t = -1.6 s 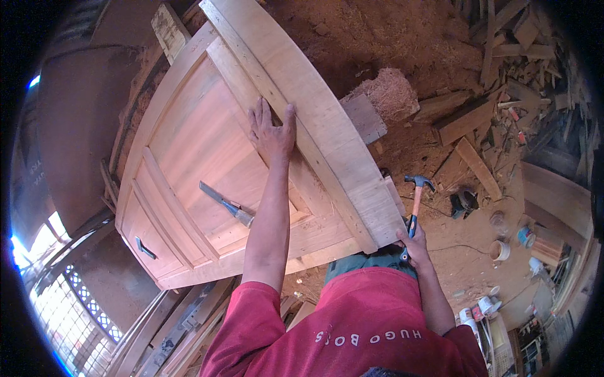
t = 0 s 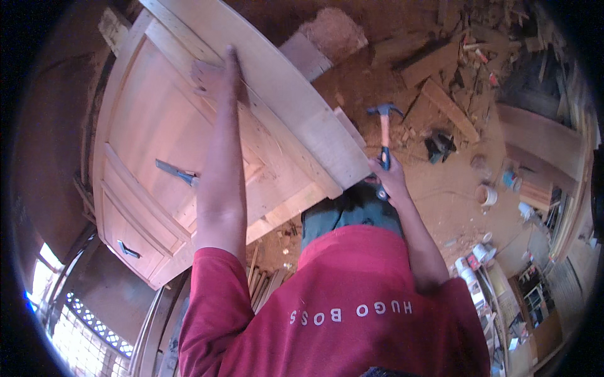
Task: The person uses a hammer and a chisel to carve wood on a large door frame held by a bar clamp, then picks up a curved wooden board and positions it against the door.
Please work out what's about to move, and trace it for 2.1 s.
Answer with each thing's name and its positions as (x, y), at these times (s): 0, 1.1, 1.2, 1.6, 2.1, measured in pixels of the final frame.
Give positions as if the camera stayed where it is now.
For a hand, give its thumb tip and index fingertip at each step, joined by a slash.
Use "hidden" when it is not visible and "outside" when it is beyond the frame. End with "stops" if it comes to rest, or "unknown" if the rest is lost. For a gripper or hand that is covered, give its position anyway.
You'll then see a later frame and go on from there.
claw hammer with orange and black handle: (385, 141) (274, 119) (254, 137) (212, 139) (198, 181)
left hand: (228, 50)/(193, 62) (231, 160)/(223, 150) (273, 204)/(261, 195) (300, 278)/(305, 274) (316, 265)/(318, 259)
right hand: (371, 160)/(378, 159) (304, 134)/(304, 128) (284, 147)/(284, 139) (233, 132)/(235, 123) (197, 210)/(193, 203)

